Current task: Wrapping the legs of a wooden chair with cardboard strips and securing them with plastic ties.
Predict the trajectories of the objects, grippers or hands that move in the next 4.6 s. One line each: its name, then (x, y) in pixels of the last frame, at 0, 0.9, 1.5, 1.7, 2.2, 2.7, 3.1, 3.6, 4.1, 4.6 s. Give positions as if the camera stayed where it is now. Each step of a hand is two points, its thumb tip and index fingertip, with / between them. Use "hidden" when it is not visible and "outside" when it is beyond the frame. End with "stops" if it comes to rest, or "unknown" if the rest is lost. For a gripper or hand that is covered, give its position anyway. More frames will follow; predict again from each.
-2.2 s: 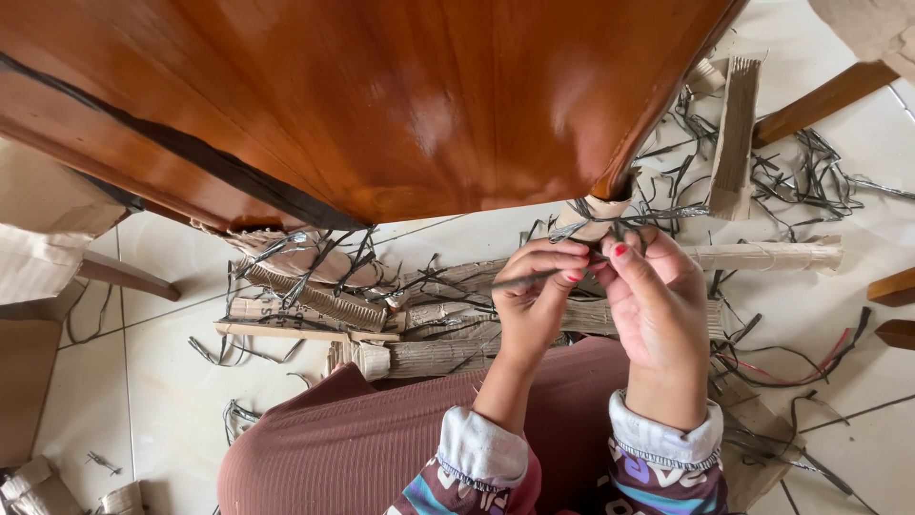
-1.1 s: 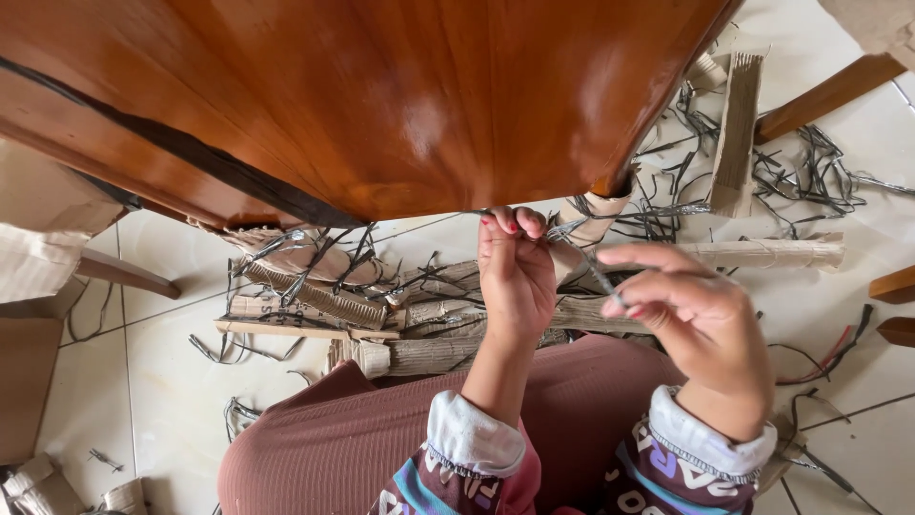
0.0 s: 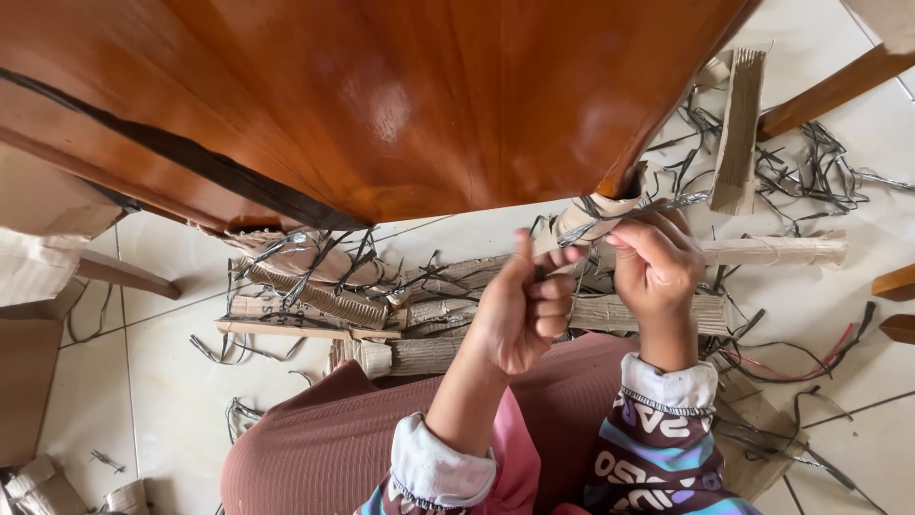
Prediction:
grey plastic tie: (589, 243) (608, 268) (604, 259) (601, 254) (591, 249) (595, 257) (590, 261) (604, 238) (597, 235) (597, 235)
left hand: (522, 231)/(574, 254) (603, 256)/(612, 264) (604, 252)/(601, 247) (609, 257)/(597, 248) (598, 265)/(583, 254) (596, 259)/(582, 245) (594, 260)/(585, 255) (560, 243)/(560, 239) (399, 350)/(400, 346) (441, 380)/(444, 376)
right hand: (612, 223)/(609, 240) (608, 337)/(605, 328) (626, 252)/(622, 246) (606, 252)/(611, 250) (595, 248)/(613, 242) (609, 255)/(598, 247) (580, 286)/(599, 255) (672, 235)/(661, 236) (571, 327)/(572, 316) (455, 328)/(449, 318)

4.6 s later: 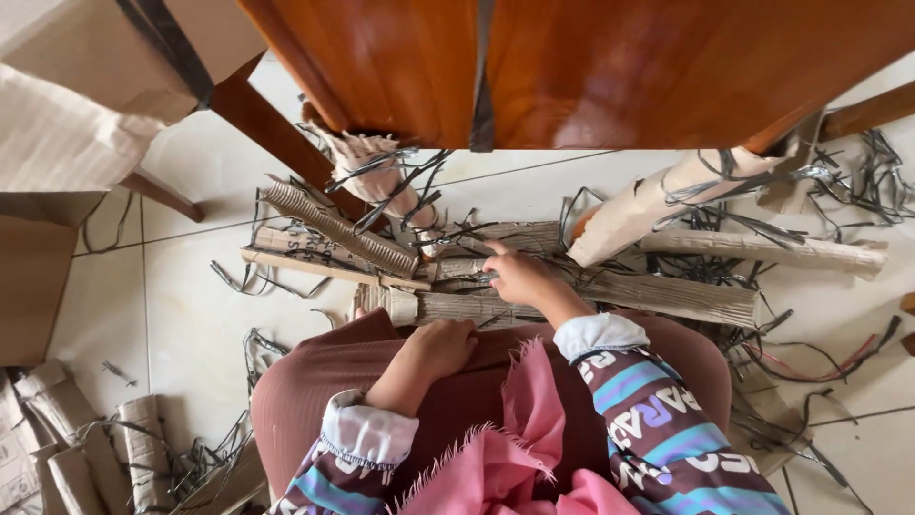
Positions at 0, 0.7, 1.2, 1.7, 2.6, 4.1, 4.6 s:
grey plastic tie: (486, 266) (553, 319) (595, 268) (585, 277) (627, 242) (620, 213) (634, 256)
left hand: (473, 338)/(473, 334) (476, 333)/(478, 318) (594, 261)/(576, 250) (588, 271)/(577, 275) (621, 222)/(615, 195) (618, 182)/(632, 184) (640, 249)/(638, 249)
right hand: (493, 289)/(487, 278) (604, 311)/(598, 315) (597, 262)/(604, 254) (597, 285)/(604, 257) (643, 234)/(662, 241) (619, 206)/(617, 214) (603, 205)/(643, 184)

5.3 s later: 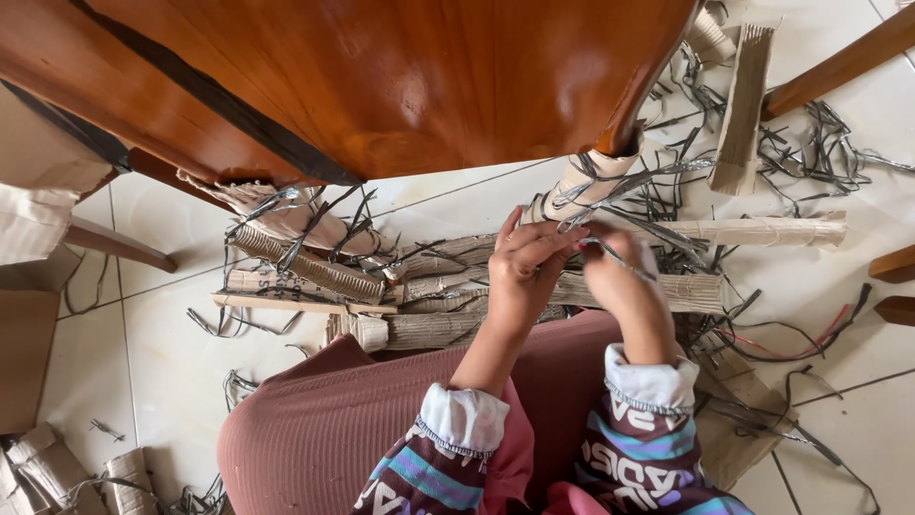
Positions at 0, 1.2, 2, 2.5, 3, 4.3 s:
grey plastic tie: (589, 242) (570, 237) (566, 255) (550, 255) (555, 238) (596, 225)
left hand: (576, 242)/(578, 233) (567, 242)/(576, 237) (567, 275)/(560, 278) (532, 250)/(551, 271) (492, 236)/(515, 252) (564, 239)/(564, 237)
right hand: (585, 241)/(576, 238) (587, 242)/(585, 229) (575, 237)/(569, 245) (579, 229)/(574, 248) (614, 223)/(586, 224) (598, 247)/(586, 244)

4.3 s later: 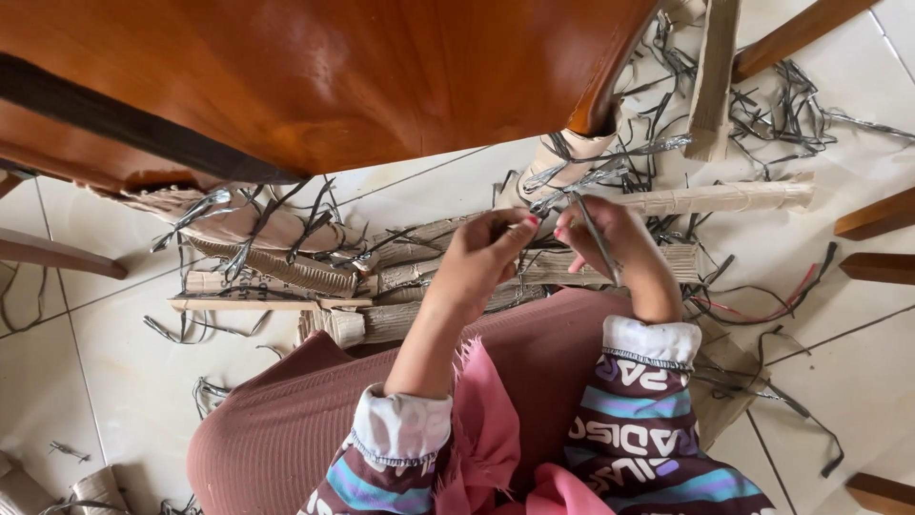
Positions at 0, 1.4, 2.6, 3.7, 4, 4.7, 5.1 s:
grey plastic tie: (566, 205) (556, 201) (552, 204) (539, 208) stops
left hand: (533, 222)/(533, 219) (518, 206)/(534, 236) (534, 215)/(530, 205) (534, 218)/(529, 206) (534, 218)/(529, 210) (522, 205)/(523, 207) (521, 216)/(522, 215)
right hand: (569, 226)/(557, 224) (564, 228)/(561, 236) (527, 260)/(530, 266) (544, 220)/(548, 214) (546, 220)/(547, 211) (538, 213)/(540, 213) (544, 221)/(543, 213)

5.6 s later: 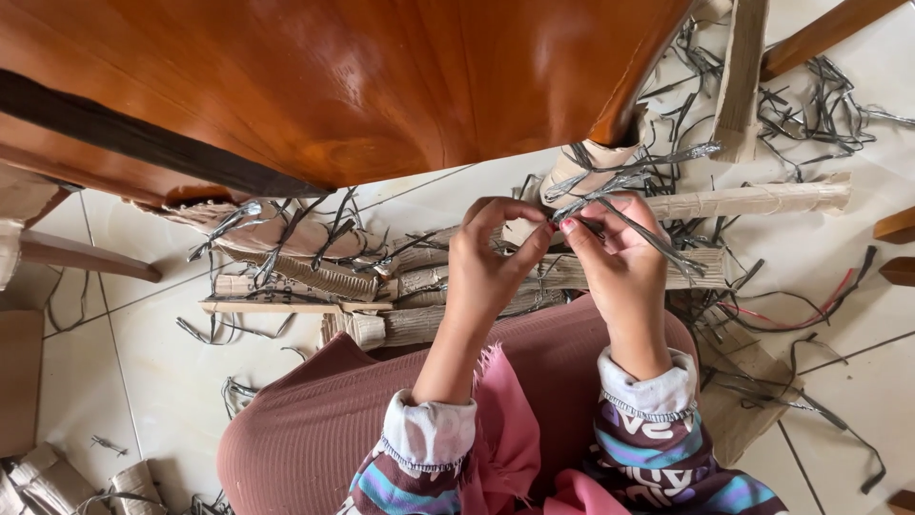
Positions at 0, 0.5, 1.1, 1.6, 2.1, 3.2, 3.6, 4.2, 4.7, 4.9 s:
grey plastic tie: hidden hidden hidden hidden (511, 275) (536, 257) (512, 203) (521, 221) (522, 231) (523, 230)
left hand: (546, 228)/(541, 216) (558, 230)/(554, 225) (524, 219)/(520, 215) (490, 239)/(497, 228) (500, 348)/(502, 354) (503, 279)/(507, 262) (495, 225)/(496, 187) (502, 215)/(509, 201) (513, 242)/(518, 236) (528, 253)/(529, 248)
right hand: (568, 224)/(586, 216) (575, 222)/(581, 219) (606, 209)/(606, 223) (580, 240)/(574, 252) (534, 278)/(528, 284) (572, 213)/(578, 207) (577, 201)/(576, 199) (554, 243)/(544, 205) (520, 221)/(535, 196) (529, 225)/(546, 204)

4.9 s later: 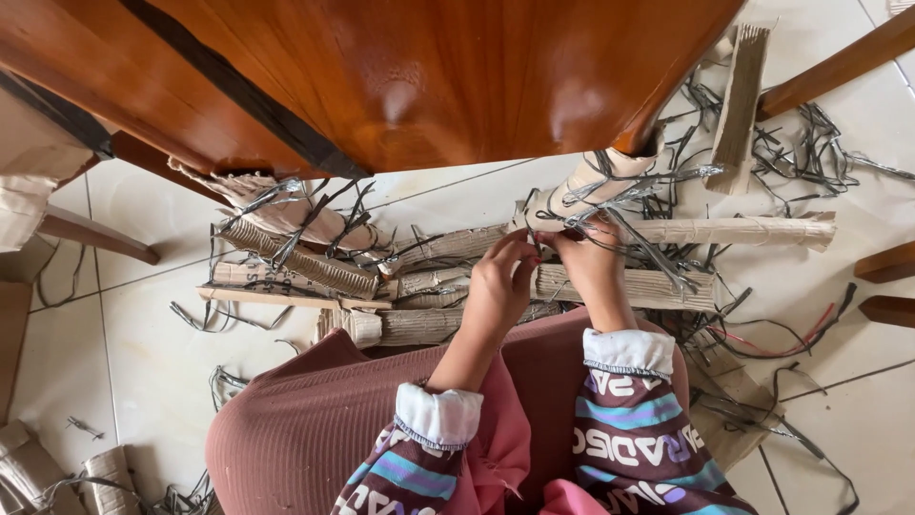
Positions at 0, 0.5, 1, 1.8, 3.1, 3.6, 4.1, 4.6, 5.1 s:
grey plastic tie: (532, 236) (547, 246) (563, 247) (546, 252) (551, 253) (546, 251) (540, 251) (544, 250) (548, 251)
left hand: (535, 257)/(538, 253) (557, 269)/(554, 266) (560, 243)/(555, 243) (555, 253)/(549, 243) (550, 262)/(542, 247) (551, 262)/(545, 247) (548, 263)/(542, 246) (552, 263)/(544, 245) (550, 260)/(549, 250)
right hand: (537, 232)/(555, 214) (551, 237)/(562, 235) (576, 263)/(572, 264) (553, 247)/(556, 243) (571, 240)/(577, 248) (555, 259)/(561, 253) (544, 248)/(552, 238) (552, 250)/(556, 242) (560, 245)/(555, 266)

